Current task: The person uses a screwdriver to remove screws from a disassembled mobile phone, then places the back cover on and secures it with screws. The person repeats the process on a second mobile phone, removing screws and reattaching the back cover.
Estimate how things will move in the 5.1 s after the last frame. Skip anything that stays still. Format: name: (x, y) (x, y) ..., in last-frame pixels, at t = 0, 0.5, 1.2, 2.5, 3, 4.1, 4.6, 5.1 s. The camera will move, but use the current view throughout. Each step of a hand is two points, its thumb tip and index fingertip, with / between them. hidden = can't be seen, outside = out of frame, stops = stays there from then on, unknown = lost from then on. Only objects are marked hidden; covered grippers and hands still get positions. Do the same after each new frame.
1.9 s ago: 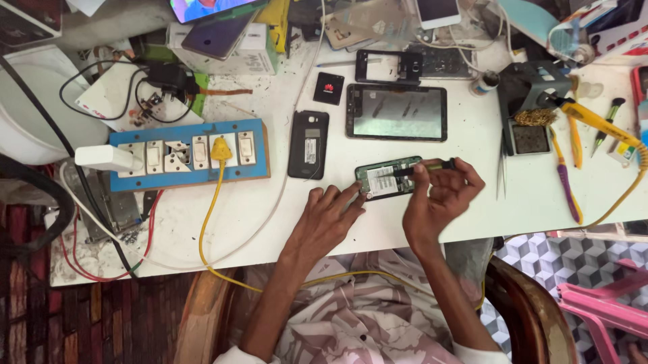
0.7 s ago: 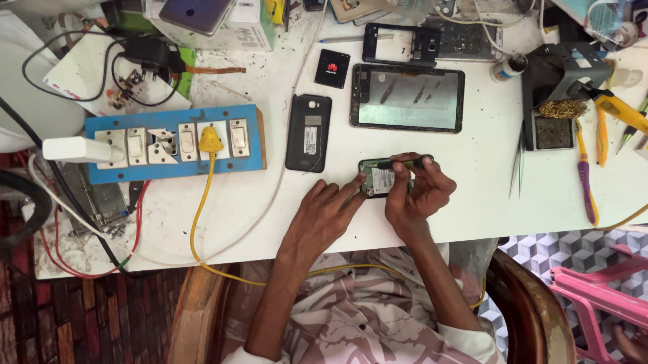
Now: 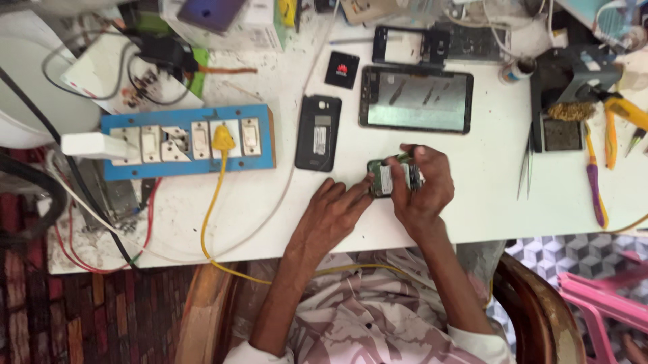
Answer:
opened phone body with white label: (393, 177) (356, 186) (372, 177) (383, 155) (387, 158) stops
black and green screwdriver: (401, 154) (380, 138) (408, 144) (464, 168) (474, 177) (459, 178) (463, 181) (461, 176)
left hand: (353, 206)/(367, 194) (373, 158)/(387, 130) (373, 177)/(389, 174) (400, 183)/(402, 184) (398, 181)/(412, 177) (396, 185)/(413, 176) (410, 180)/(418, 172) (416, 182)/(419, 172)
right hand: (398, 159)/(418, 149) (382, 166)/(378, 163) (397, 139)/(420, 124) (451, 167)/(513, 159) (461, 174)/(518, 169) (447, 179)/(500, 167) (452, 178)/(506, 175) (448, 175)/(501, 169)

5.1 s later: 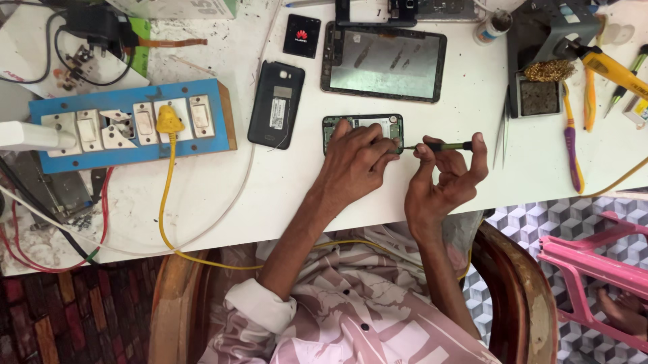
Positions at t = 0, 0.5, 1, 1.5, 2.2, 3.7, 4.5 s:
opened phone body with white label: (363, 132) (364, 132) (366, 132) (346, 129) (346, 129) (374, 129) (383, 135)
black and green screwdriver: (438, 147) (438, 146) (434, 147) (422, 133) (441, 132) (431, 138) (480, 94)
left hand: (394, 156)/(396, 145) (395, 155)/(399, 144) (396, 155)/(400, 142) (422, 138)/(424, 126) (420, 137)/(428, 136) (374, 141)/(378, 113) (384, 153)/(380, 135)
right hand: (426, 147)/(479, 138) (428, 145)/(481, 133) (425, 145)/(466, 131) (439, 135)/(433, 112) (442, 125)/(445, 132) (453, 124)/(467, 117) (470, 114)/(486, 120)

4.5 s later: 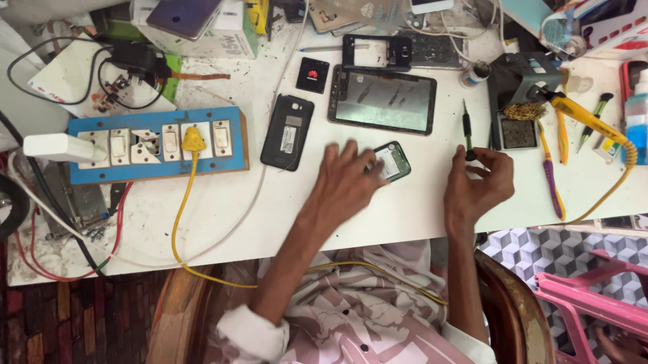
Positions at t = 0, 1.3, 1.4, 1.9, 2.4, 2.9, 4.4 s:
opened phone body with white label: (381, 166) (368, 170) stops
black phone midframe: (377, 53) (365, 98) (359, 131) (370, 186) (437, 185) (384, 175) (372, 170)
left hand: (382, 182)/(378, 165) (366, 139)/(363, 133) (367, 163)/(364, 156) (352, 229)/(363, 209) (339, 208)/(328, 174) (361, 219)/(338, 138) (348, 205)/(335, 157)
right hand: (459, 149)/(474, 155) (402, 176)/(404, 177) (412, 178)/(405, 178) (397, 195)/(402, 184) (468, 188)/(468, 176) (365, 164)/(357, 148) (387, 195)/(384, 149)

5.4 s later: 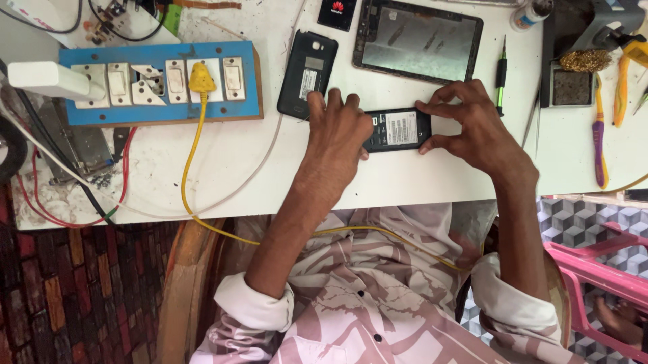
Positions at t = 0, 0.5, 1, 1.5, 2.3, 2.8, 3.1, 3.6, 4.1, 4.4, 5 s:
opened phone body with white label: (393, 130) (393, 135) (392, 143) (391, 144) (388, 144) (390, 145) (390, 145) (389, 138) stops
black phone midframe: (393, 130) (393, 136) (392, 144) (389, 146) (386, 145) (389, 121) (382, 127) (388, 136) (385, 137) stops
left hand: (362, 153)/(358, 136) (343, 155)/(361, 121) (346, 155)/(358, 146) (349, 163)/(359, 122) (355, 177)/(359, 126) (363, 160)/(366, 105) (361, 165)/(363, 112) (361, 173)/(362, 129) (360, 169)/(361, 118) (358, 167)/(363, 120) (357, 168)/(357, 120)
right hand: (423, 154)/(417, 106) (414, 171)/(420, 122) (411, 177)/(415, 124) (408, 177)/(412, 127) (413, 171)/(418, 120) (420, 144)/(420, 86) (414, 147)/(411, 93) (420, 156)/(416, 106) (420, 165)/(417, 113) (422, 161)/(418, 119) (422, 148)/(420, 123)

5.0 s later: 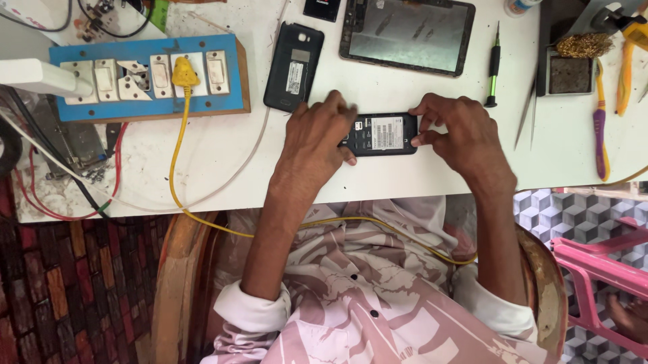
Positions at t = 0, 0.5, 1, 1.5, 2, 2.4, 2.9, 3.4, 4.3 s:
opened phone body with white label: (380, 134) (378, 135) (377, 135) (389, 134) (409, 116) (401, 126) (411, 132) (419, 142) (426, 130)
black phone midframe: (380, 134) (377, 135) (377, 136) (387, 136) (407, 118) (399, 129) (410, 133) (420, 143) (430, 131)
left hand: (352, 162)/(351, 113) (350, 160)/(341, 121) (348, 160)/(336, 117) (370, 151)/(355, 120) (366, 103)/(381, 96) (351, 110)/(369, 111) (384, 116)/(382, 112) (405, 136)/(408, 129) (416, 133)/(430, 104)
right hand: (419, 141)/(416, 115) (413, 144)/(406, 110) (392, 157)/(404, 111) (409, 137)/(411, 128) (437, 124)/(433, 127) (436, 130)/(427, 126) (449, 131)/(441, 134) (443, 135)/(440, 136) (447, 130)/(449, 132)

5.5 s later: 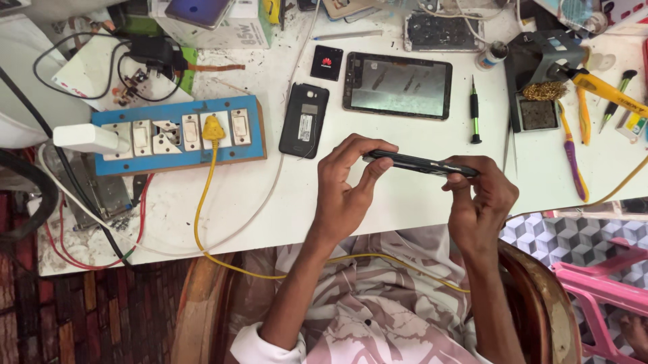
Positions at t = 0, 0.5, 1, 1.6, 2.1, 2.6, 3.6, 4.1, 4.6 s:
opened phone body with white label: (420, 165) (401, 166) (400, 176) (399, 169) (387, 170) stops
black and green screwdriver: (474, 109) (474, 109) (474, 109) (474, 109) (474, 109) (474, 109) (474, 109) (470, 117) (484, 137)
black phone midframe: (420, 166) (404, 168) (403, 176) (403, 169) (393, 171) stops
left hand: (391, 159)/(393, 150) (366, 151)/(367, 148) (395, 194)/(389, 152) (391, 189)/(387, 154) (286, 176)/(294, 155) (284, 171)/(285, 152) (293, 166)/(306, 151) (298, 161)/(302, 144) (310, 138)/(303, 141)
right hand: (450, 164)/(452, 165) (431, 164)/(438, 172) (414, 160)/(415, 173) (419, 163)/(427, 154) (412, 169)/(425, 159) (409, 170)/(424, 160) (456, 157)/(476, 146) (471, 140)/(478, 144) (498, 151)/(498, 150)

